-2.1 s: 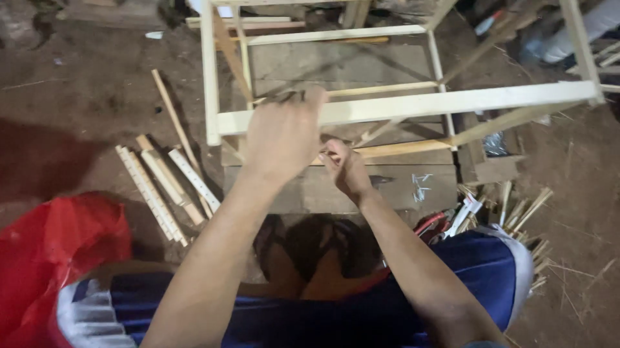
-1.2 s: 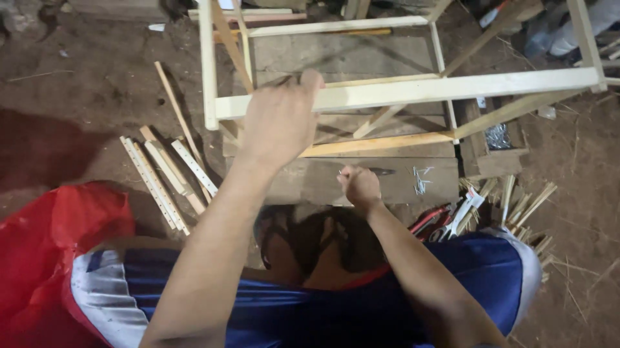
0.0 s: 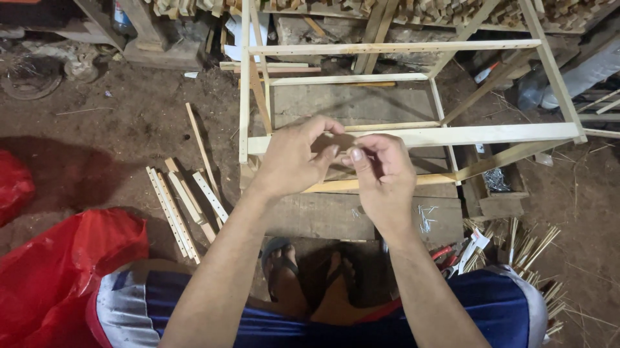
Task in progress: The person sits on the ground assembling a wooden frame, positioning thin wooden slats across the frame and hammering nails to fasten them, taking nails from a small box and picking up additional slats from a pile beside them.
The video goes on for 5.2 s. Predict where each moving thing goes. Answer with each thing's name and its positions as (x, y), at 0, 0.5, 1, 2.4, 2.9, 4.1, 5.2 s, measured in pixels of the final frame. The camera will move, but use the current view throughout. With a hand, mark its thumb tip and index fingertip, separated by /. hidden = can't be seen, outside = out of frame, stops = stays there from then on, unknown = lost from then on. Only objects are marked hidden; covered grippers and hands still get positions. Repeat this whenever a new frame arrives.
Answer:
wooden cage frame: (397, 97) (397, 99) (394, 101) (388, 102) (389, 98) (383, 105) (386, 100)
hammer: hidden hidden (382, 219) (368, 126) (375, 115) (340, 213) (339, 226)
short wooden slat: (325, 172) (324, 170) (325, 171) hidden hidden hidden (352, 173)
small metal nail: (346, 149) (335, 140) (332, 137) (331, 132) (330, 135) hidden hidden
left hand: (336, 153)/(341, 137) (339, 141)/(342, 139) (331, 140)/(337, 135) (335, 129)/(325, 144) (324, 143)/(337, 122) (338, 158)/(338, 136) (334, 167)/(335, 143)
right hand: (354, 147)/(355, 138) (345, 156)/(341, 154) (379, 239)/(396, 231) (379, 168)/(384, 116) (390, 154)/(396, 108) (337, 220)/(345, 215) (337, 180)/(335, 175)

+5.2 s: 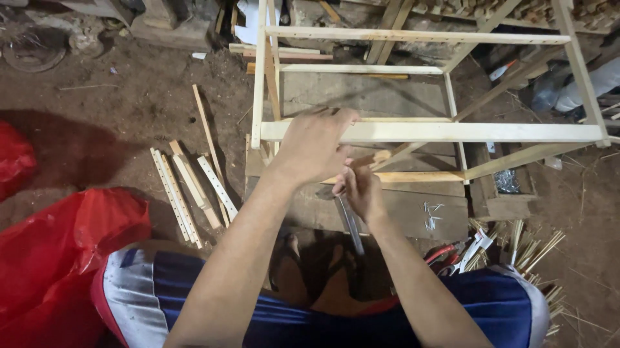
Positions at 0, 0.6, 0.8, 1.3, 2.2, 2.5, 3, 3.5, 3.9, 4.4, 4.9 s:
wooden cage frame: (407, 87) (406, 90) (408, 89) (407, 87) (405, 87) (406, 87) (405, 85) (406, 81) (403, 92) (406, 85) (339, 88)
hammer: (346, 215) (346, 215) (346, 215) (352, 210) (389, 114) (387, 118) (386, 119) (396, 107) (377, 133) (363, 208) (365, 213)
short wooden slat: (363, 161) (343, 170) (343, 171) hidden hidden hidden hidden hidden hidden hidden hidden
left hand: (348, 154)/(350, 129) (339, 149)/(338, 134) (344, 151)/(340, 135) (347, 150)/(340, 136) (329, 135)/(344, 119) (329, 137)/(337, 133) (335, 148)/(334, 143) (341, 141)/(333, 136) (337, 142)/(335, 140) (416, 146)/(397, 124) (361, 133)/(355, 118)
right hand: (347, 168)/(344, 164) (337, 171)/(333, 185) (332, 178)/(337, 175) (351, 217)/(352, 234) (407, 154)/(405, 106) (404, 155)/(402, 105) (394, 159)/(391, 118) (411, 152)/(411, 104) (392, 158)/(385, 121) (367, 218)/(363, 211) (367, 220)/(366, 210)

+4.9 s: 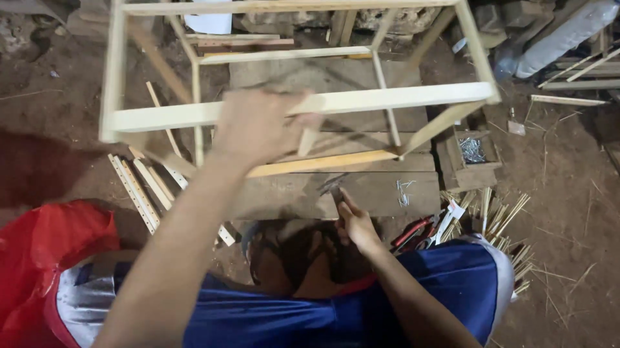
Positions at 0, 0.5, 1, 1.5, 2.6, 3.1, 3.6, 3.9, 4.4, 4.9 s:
wooden cage frame: (298, 72) (266, 90) (266, 90) (266, 90) (266, 90) (267, 60) (260, 84) (262, 98) (261, 93) (261, 90)
hammer: (339, 198) (328, 204) (325, 214) stops
thin wooden slat: (153, 184) (153, 184) (153, 184) (153, 189) (330, 170) (339, 159) (307, 154) (293, 130) (293, 115) (289, 108)
left hand: (318, 118)/(312, 102) (310, 169)/(301, 171) (220, 216)/(225, 222) (179, 241)/(174, 249) (293, 172)/(275, 159) (286, 72)/(295, 91) outside/(292, 47) outside/(281, 34) outside/(282, 9) outside
right hand: (342, 205)/(341, 195) (319, 205)/(327, 190) (240, 224)/(237, 219) (187, 237)/(188, 234) (327, 202)/(329, 199) (332, 188)/(330, 188) (311, 182)/(299, 171) (296, 162)/(285, 140) (298, 151)/(285, 130) (290, 139)/(294, 126)

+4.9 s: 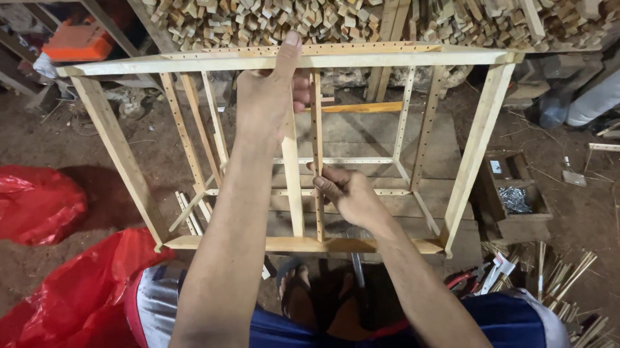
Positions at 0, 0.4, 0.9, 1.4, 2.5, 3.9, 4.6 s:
wooden cage frame: (295, 143) (292, 132) (288, 128) (286, 131) (292, 132) (288, 123) (289, 121)
thin wooden slat: (318, 157) (356, 165) (363, 183) (366, 175) hidden hidden hidden
left hand: (299, 37)/(306, 76) (283, 47)/(297, 56) (304, 143)/(295, 140) (351, 177)/(351, 140) (354, 171)/(358, 156) (352, 167)/(357, 157) (351, 166)/(355, 158)
right hand: (315, 182)/(321, 172) (352, 190)/(347, 191) (353, 195)/(357, 192) (358, 190)/(358, 187) (369, 236)/(374, 233) (363, 173)/(362, 174) (358, 170)/(357, 169)

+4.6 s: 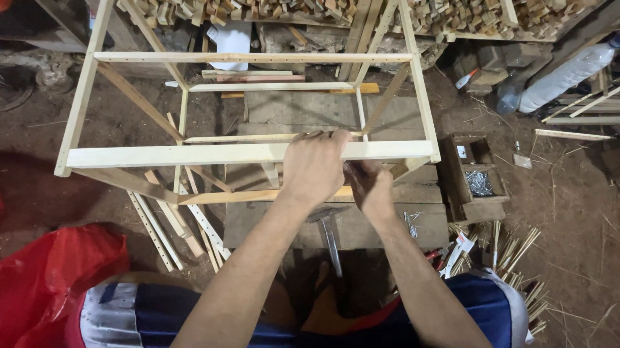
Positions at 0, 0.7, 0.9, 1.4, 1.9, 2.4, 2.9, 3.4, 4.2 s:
hammer: (330, 240) (330, 240) (330, 240) (330, 240) (330, 240) (333, 231) (409, 159) (385, 147) (396, 138)
small metal nail: hidden hidden (356, 172) (355, 158) (347, 142) (345, 139) (346, 139) (346, 139) hidden
left hand: (334, 159)/(339, 150) (335, 160)/(341, 144) (348, 160)/(351, 130) (352, 162)/(351, 160) (346, 147)/(349, 143) (341, 145)/(344, 140) (341, 145)/(341, 143) (341, 146)/(339, 141) (344, 157)/(345, 137)
right hand: (339, 162)/(339, 161) (339, 167)/(342, 165) (355, 172)/(352, 174) (362, 165)/(362, 149) (344, 185)/(350, 186) (329, 239)/(333, 240) (411, 205)/(418, 157) (392, 183)/(390, 143) (397, 181)/(394, 142)

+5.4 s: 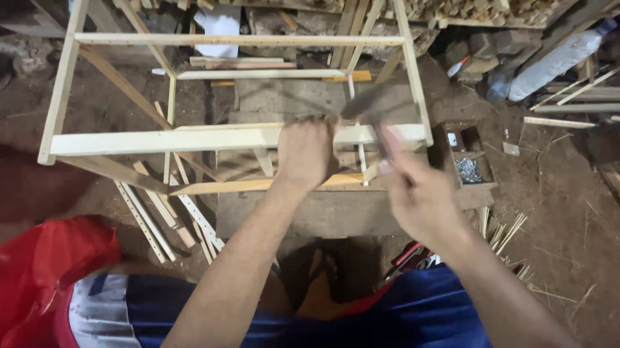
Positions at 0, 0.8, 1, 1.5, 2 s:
hammer: (378, 130) (383, 129) (367, 135) (354, 203) (329, 224)
left hand: (316, 152)/(332, 132) (326, 154)/(327, 139) (324, 147)/(325, 140) (334, 154)/(309, 123) (320, 149)/(290, 142)
right hand: (381, 169)/(383, 134) (398, 167)/(405, 127) (384, 163)/(385, 123) (366, 234)/(368, 196) (345, 210)/(348, 220)

